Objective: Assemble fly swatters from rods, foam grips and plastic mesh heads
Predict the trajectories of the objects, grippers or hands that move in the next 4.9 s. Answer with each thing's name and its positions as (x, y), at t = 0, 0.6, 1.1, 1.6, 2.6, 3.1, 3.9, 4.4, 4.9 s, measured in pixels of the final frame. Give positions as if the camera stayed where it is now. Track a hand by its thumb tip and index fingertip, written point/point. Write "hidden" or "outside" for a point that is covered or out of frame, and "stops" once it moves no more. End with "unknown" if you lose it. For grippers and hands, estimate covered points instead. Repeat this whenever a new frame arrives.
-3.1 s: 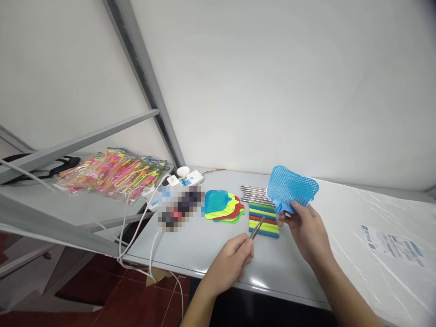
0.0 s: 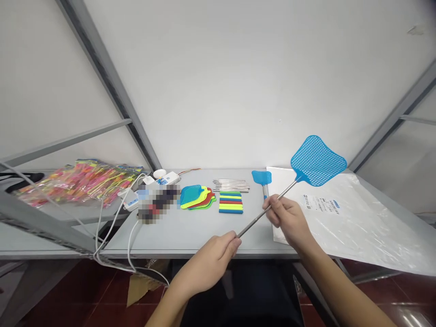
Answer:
blue mesh swatter head: (317, 161) (389, 161) (395, 160) (376, 164) (327, 163) (310, 162) (308, 195) (279, 202) (271, 167)
telescopic rod with blue grip: (258, 219) (300, 256) (293, 243) (265, 229) (239, 188) (243, 188) (235, 215) (230, 227) (248, 201)
left hand: (238, 239)/(231, 258) (229, 273)/(228, 287) (221, 270)/(217, 283) (191, 260)/(187, 267) (192, 234)/(192, 244) (215, 219)/(219, 223) (206, 225)/(211, 227) (219, 230)/(224, 230) (247, 223)/(252, 235)
right hand: (274, 194)/(267, 206) (314, 199)/(303, 208) (295, 209)/(287, 216) (301, 194)/(292, 199) (272, 185)/(270, 185) (247, 199)/(239, 199) (256, 201)/(239, 200) (257, 201)/(239, 202) (251, 202)/(257, 218)

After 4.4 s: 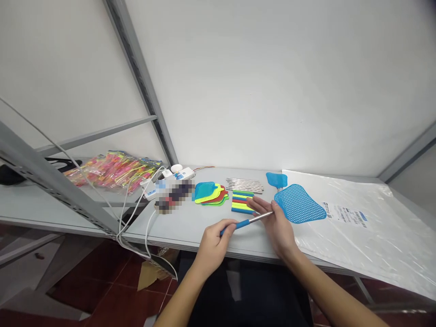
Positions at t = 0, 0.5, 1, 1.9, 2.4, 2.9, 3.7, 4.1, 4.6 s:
blue mesh swatter head: (299, 204) (291, 166) (293, 170) (286, 170) (278, 169) (285, 172) (280, 176) stops
telescopic rod with blue grip: (250, 221) (269, 200) (291, 183) (283, 182) (280, 181) (285, 184) (269, 193) stops
left hand: (233, 226)/(237, 227) (262, 222)/(266, 236) (290, 210)/(286, 214) (283, 211)/(284, 210) (288, 212)/(290, 195) (290, 210)/(292, 196) (268, 191)/(265, 181) (253, 204)/(253, 200) (239, 211)/(234, 211)
right hand: (274, 201)/(254, 200) (267, 202)/(272, 219) (289, 192)/(292, 204) (283, 198)/(288, 211) (288, 202)/(287, 211) (286, 204)/(288, 209) (278, 202)/(288, 213) (267, 194)/(273, 199) (236, 176)/(237, 179)

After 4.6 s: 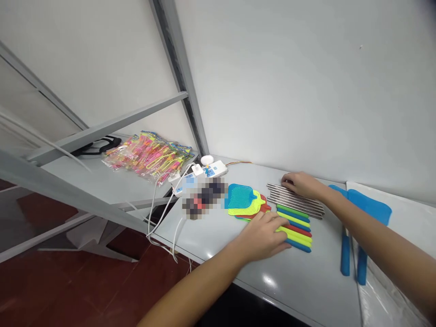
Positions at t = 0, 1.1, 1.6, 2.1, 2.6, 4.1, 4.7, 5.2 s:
telescopic metal rod: (294, 189) (341, 171) (391, 255) (392, 272) (332, 257) (239, 223) (220, 213) (220, 210)
blue foam grip: (294, 244) (283, 240) (293, 251) (294, 252) (293, 249) (229, 245) (218, 251) (218, 245)
left hand: (294, 248)/(282, 241) (296, 253)/(294, 243) (310, 265)/(302, 253) (311, 266)/(302, 255) (308, 260)/(303, 258) (239, 238)/(244, 247) (223, 226)/(229, 228) (227, 223)/(230, 224)
right hand: (283, 182)/(282, 185) (341, 162)/(330, 161) outside/(425, 276) outside/(407, 292) (367, 252)/(339, 270) (231, 229)/(227, 211) (232, 218)/(230, 186) (233, 213)/(231, 189)

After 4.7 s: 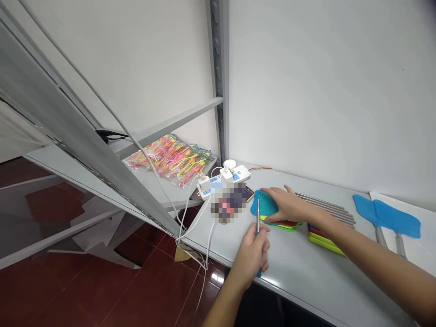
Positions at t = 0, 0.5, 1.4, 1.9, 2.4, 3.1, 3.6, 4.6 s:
telescopic metal rod: (258, 215) (258, 212) (269, 217) (372, 239) (353, 242) (364, 249) (327, 235) (320, 238)
blue foam grip: (259, 254) (259, 248) (276, 253) (351, 259) (334, 258) hidden hidden hidden
blue mesh swatter head: (264, 203) (263, 205) (299, 202) (430, 209) (400, 221) (401, 219) (355, 206) (356, 207)
left hand: (265, 228)/(268, 231) (269, 226)/(268, 227) (277, 222)/(281, 226) (377, 252)/(372, 244) (349, 253)/(341, 240) (365, 256)/(365, 267) (326, 241)/(329, 258) (317, 247)/(317, 260)
right hand: (265, 221)/(259, 189) (267, 216)/(260, 192) (329, 208)/(320, 206) outside (429, 232)/(420, 253) (423, 229)/(427, 258) (360, 216)/(362, 227) (349, 214)/(352, 231)

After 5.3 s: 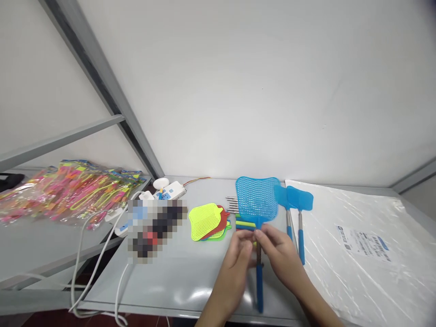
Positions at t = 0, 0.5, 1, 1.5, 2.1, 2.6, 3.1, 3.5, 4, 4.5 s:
telescopic metal rod: (259, 250) (255, 227) (245, 223) (236, 209) (243, 185) (245, 182) (243, 176) (237, 178) (228, 173) (221, 180)
blue foam grip: (260, 289) (275, 269) (272, 248) (283, 240) hidden hidden hidden hidden (334, 248) (331, 246)
blue mesh swatter head: (258, 199) (233, 188) (197, 180) (170, 161) (183, 127) (179, 115) (163, 86) (164, 102) (142, 89) (138, 113)
left hand: (249, 237)/(255, 237) (242, 207)/(244, 209) (221, 195)/(226, 199) (219, 189)/(228, 200) (261, 189)/(267, 199) (266, 187)/(273, 194) (255, 174)/(264, 186) (275, 187)/(279, 195) (246, 175)/(258, 181) (237, 181)/(248, 195)
right hand: (254, 231)/(258, 246) (262, 239)/(259, 251) (273, 246)/(267, 254) (283, 243)/(278, 250) (287, 225)/(288, 239) (306, 234)/(309, 248) (320, 248)/(319, 259) (317, 245)/(312, 251) (327, 248)/(324, 252) (322, 245)/(325, 254)

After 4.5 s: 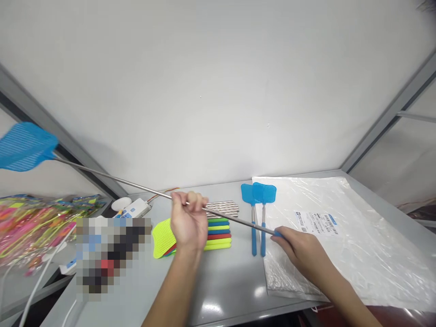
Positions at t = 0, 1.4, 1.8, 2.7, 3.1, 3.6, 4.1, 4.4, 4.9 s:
telescopic metal rod: (163, 195) (234, 237) (240, 235) (275, 214) (272, 215) (277, 218) stops
blue foam grip: (281, 236) (253, 248) (260, 246) (275, 241) (269, 241) (269, 240) (269, 238) stops
blue mesh swatter head: (25, 147) (195, 210) (216, 201) (276, 194) (275, 195) (285, 198) stops
left hand: (177, 193)/(188, 206) (196, 212)/(198, 207) (221, 203)/(225, 205) (265, 258)/(266, 237) (261, 254)/(265, 245) (259, 250)/(263, 244) (257, 247)/(262, 238) stops
right hand: (272, 238)/(278, 245) (246, 249)/(250, 260) (250, 247)/(250, 264) (274, 235)/(273, 220) (270, 257)/(262, 236) (268, 254)/(263, 241) (267, 253)/(262, 241) (268, 252)/(262, 240) (267, 252)/(259, 230)

